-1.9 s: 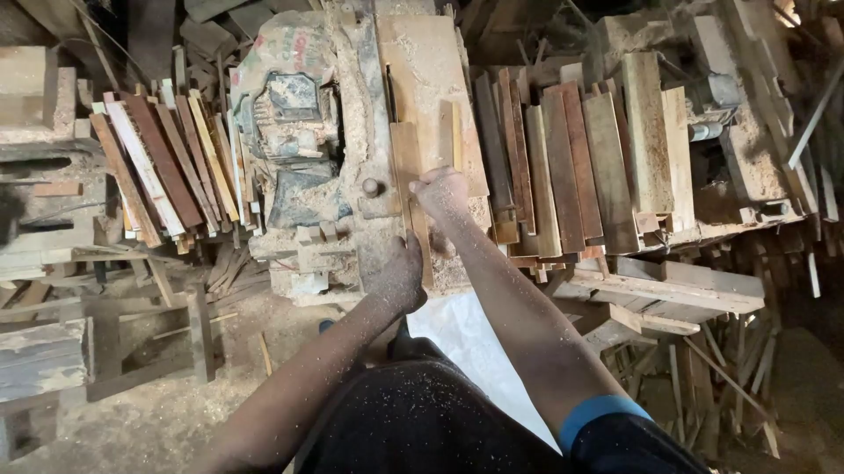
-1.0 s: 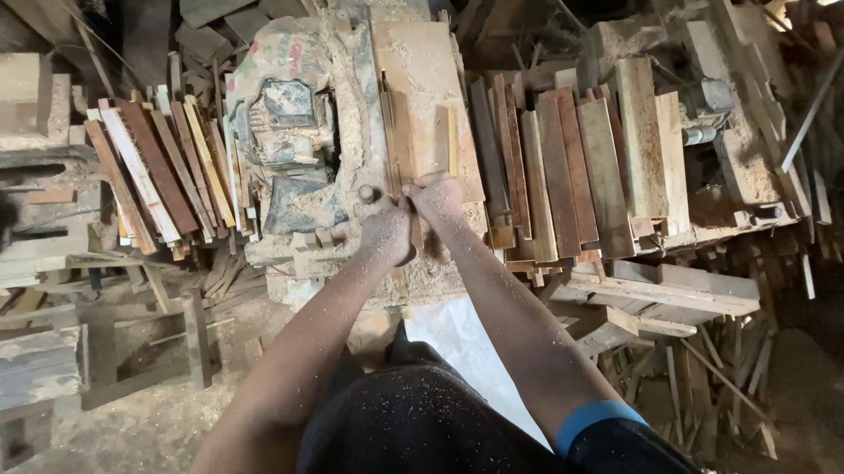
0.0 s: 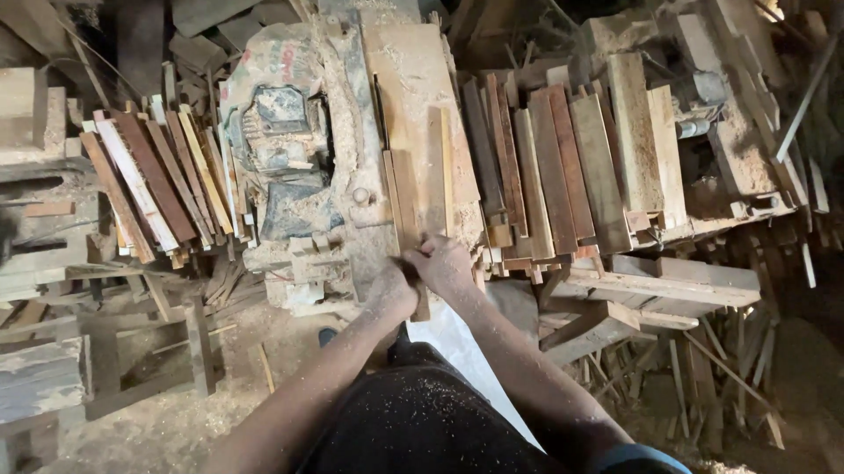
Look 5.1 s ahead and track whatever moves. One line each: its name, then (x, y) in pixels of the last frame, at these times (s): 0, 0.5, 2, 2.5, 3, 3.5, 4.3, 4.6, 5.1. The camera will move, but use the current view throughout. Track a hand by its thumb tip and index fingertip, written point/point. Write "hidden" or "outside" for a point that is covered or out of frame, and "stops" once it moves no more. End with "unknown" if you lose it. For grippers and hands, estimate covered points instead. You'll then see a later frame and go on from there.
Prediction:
light brown wooden slat: (407, 230) (466, 180) (400, 230) (406, 223) (463, 163) (454, 177) (400, 228) (399, 221) (394, 218)
narrow tan wooden strip: hidden (447, 181) (462, 171) stops
left hand: (411, 282)/(399, 265) (431, 233)/(426, 223) (389, 284)/(396, 281) (416, 297)/(406, 268) (411, 257)/(395, 226) (400, 262)/(390, 229) (424, 317)/(413, 308) (416, 324)/(397, 266) (403, 316)/(396, 261)
right hand: (401, 258)/(418, 256) (461, 202)/(465, 200) (394, 219)/(399, 216) (395, 208)/(402, 205) (465, 157)/(458, 140) (458, 166)/(449, 150) (398, 213)/(401, 209) (393, 204)/(394, 202) (393, 209)/(394, 208)

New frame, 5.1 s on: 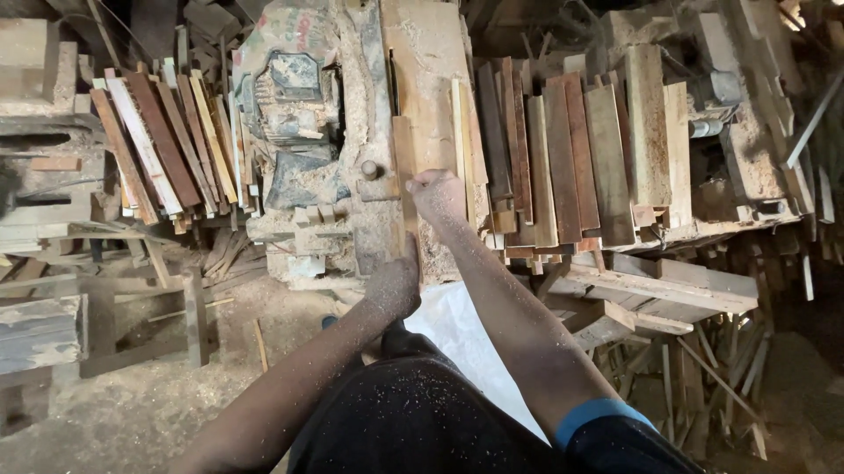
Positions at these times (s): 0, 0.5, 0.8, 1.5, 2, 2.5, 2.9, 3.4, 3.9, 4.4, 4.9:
light brown wooden slat: (407, 196) (407, 181) (408, 169) (406, 142) (407, 144) (430, 222) (434, 186) (413, 214) (414, 205) (411, 187) (409, 152)
left hand: (411, 293)/(407, 238) (414, 275)/(412, 247) (415, 256)/(413, 233) (413, 219)/(411, 194) (422, 225)/(417, 216) (436, 261)/(431, 281) (430, 240)/(429, 221) (441, 300)/(431, 280) (420, 299)/(415, 243) (421, 278)/(419, 256) (411, 222)/(415, 221)
right hand: (407, 188)/(407, 187) (406, 174)/(408, 172) (413, 201)/(414, 199) (409, 173)/(409, 174) (410, 177)/(408, 179) (443, 235)/(427, 207) (433, 159)/(431, 166) (409, 200)/(411, 198) (407, 189)/(409, 186) (406, 190)/(407, 189) (417, 178)/(417, 178)

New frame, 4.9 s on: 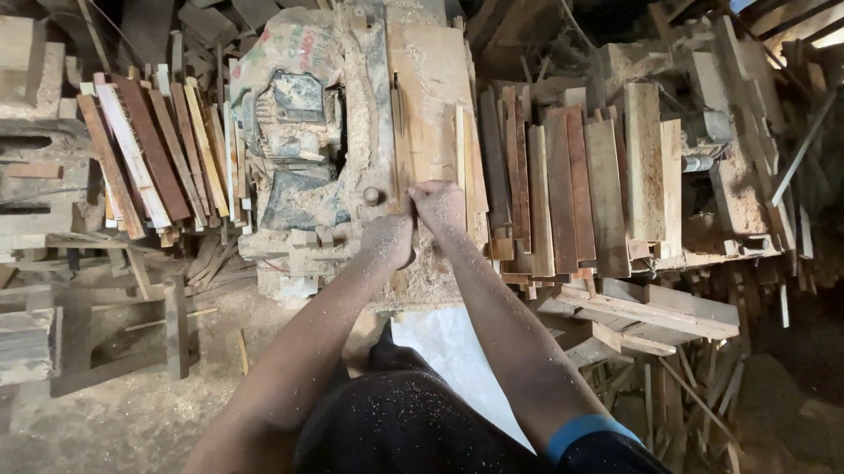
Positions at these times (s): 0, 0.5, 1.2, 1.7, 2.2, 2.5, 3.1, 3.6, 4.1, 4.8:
light brown wooden slat: (402, 166) (398, 142) (433, 220) (430, 171) (425, 162) (273, 133) (196, 136) (215, 133) (219, 161) (219, 161)
thin pale wooden strip: (460, 169) (460, 169) (460, 169) (453, 165) (436, 153) (278, 121) (199, 132) (214, 129) hidden hidden
narrow tan wooden strip: (475, 176) (475, 176) (475, 176) (462, 171) (425, 162) (282, 132) (209, 138) (226, 136) hidden hidden
left hand: (404, 241)/(407, 239) (399, 210)/(399, 182) (435, 275)/(429, 265) (442, 239)/(426, 218) (428, 233)/(410, 196) (291, 219)/(265, 170) (209, 185)/(190, 172) (212, 186)/(207, 177) (285, 235)/(291, 199) (366, 189)/(361, 191)
right hand: (408, 190)/(409, 189) (403, 167)/(401, 168) (427, 246)/(430, 241) (444, 219)/(457, 208) (423, 218)/(427, 202) (292, 202)/(299, 180) (224, 191)/(242, 182) (222, 184)/(237, 175) (284, 207)/(283, 186) (386, 192)/(382, 185)

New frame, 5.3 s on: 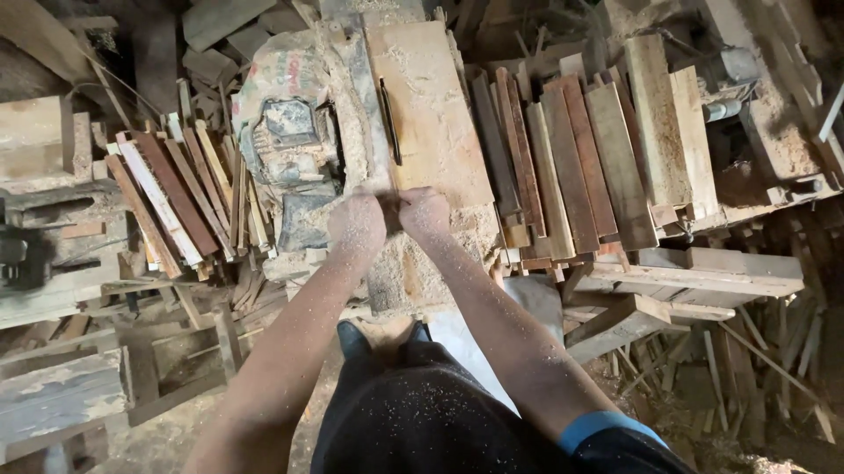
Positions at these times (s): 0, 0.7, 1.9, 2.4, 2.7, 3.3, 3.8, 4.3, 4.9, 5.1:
reddish-orange wooden board: (517, 149) (517, 149) (517, 149) (517, 149) (517, 149) (517, 149) (517, 149) (508, 164) (484, 192) (453, 208)
left hand: (369, 217)/(363, 209) (380, 242)/(363, 226) (373, 210)/(373, 206) (372, 215)/(380, 212) (367, 215)/(373, 215) (456, 252)/(448, 240) (520, 232)/(514, 237) (515, 212)/(501, 214) (492, 251)/(488, 243) (466, 265)/(458, 257)
right hand: (396, 201)/(389, 200) (389, 202)/(389, 198) (400, 203)/(391, 201) (402, 203)/(393, 201) (406, 199)/(402, 195) (459, 216)/(458, 209) (531, 213)/(527, 216) (533, 229)/(531, 228) (504, 201)/(504, 198) (465, 214)/(468, 209)

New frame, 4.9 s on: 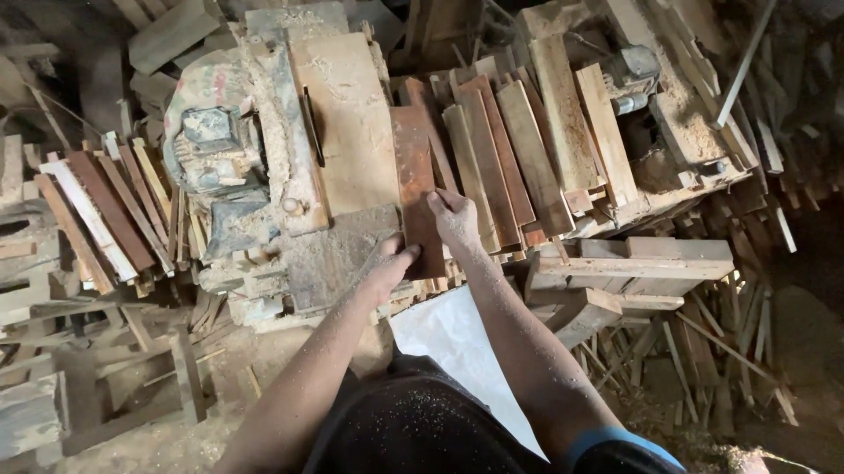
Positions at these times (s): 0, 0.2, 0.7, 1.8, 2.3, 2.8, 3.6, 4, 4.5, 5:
reddish-orange wooden board: (418, 192) (389, 209) (370, 228) (365, 217) (357, 207) (352, 192) (344, 172) (343, 161) (346, 168) (358, 244)
left hand: (422, 247)/(421, 240) (396, 261)/(390, 254) (372, 285)/(362, 277) (355, 315)/(339, 258) (346, 305)/(335, 246) (347, 278)/(337, 232) (335, 248)/(330, 208) (338, 235)/(331, 199) (347, 242)/(331, 207) (340, 278)/(345, 292)
right hand: (432, 198)/(435, 196) (399, 213)/(404, 209) (369, 217)/(374, 212) (371, 201)/(376, 198) (361, 195)/(367, 192) (358, 214)/(365, 209) (349, 191)/(356, 184) (349, 179)/(355, 174) (354, 190)/(360, 186) (375, 245)/(353, 223)

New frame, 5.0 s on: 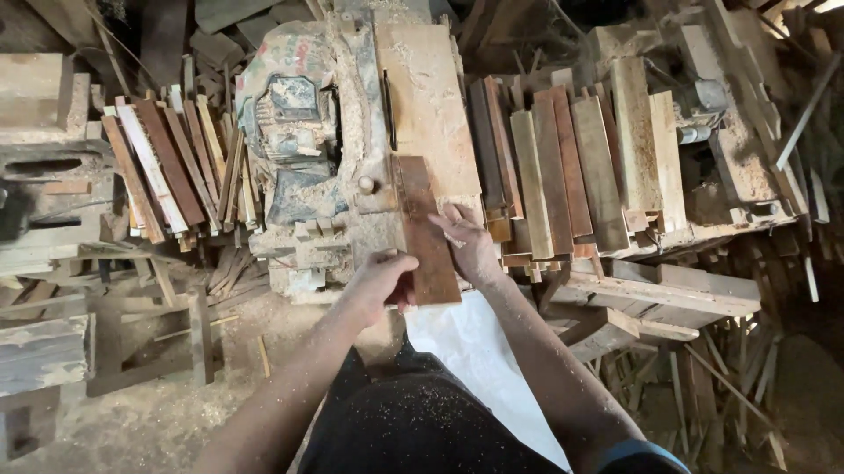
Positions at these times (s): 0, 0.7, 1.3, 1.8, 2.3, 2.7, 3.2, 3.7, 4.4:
reddish-orange wooden board: (426, 229) (411, 227) (419, 222) (417, 211) (415, 187) (408, 168) (415, 208) (484, 197) (428, 228)
narrow reddish wooden strip: hidden hidden hidden hidden hidden hidden hidden (456, 197) (463, 176)
left hand: (415, 258)/(416, 273) (416, 288)/(407, 278) (421, 313)/(411, 255) (416, 303)/(408, 246) (408, 266)/(405, 221) (402, 235)/(401, 203) (418, 283)/(400, 249) (466, 246)/(447, 237) (433, 256)/(430, 254)
right hand: (445, 232)/(431, 207) (413, 213)/(417, 221) (416, 203)/(417, 208) (422, 192)/(423, 190) (408, 199)/(413, 196) (397, 187)/(403, 183) (408, 228)/(421, 225) (480, 202)/(492, 192) (429, 227)/(439, 219)

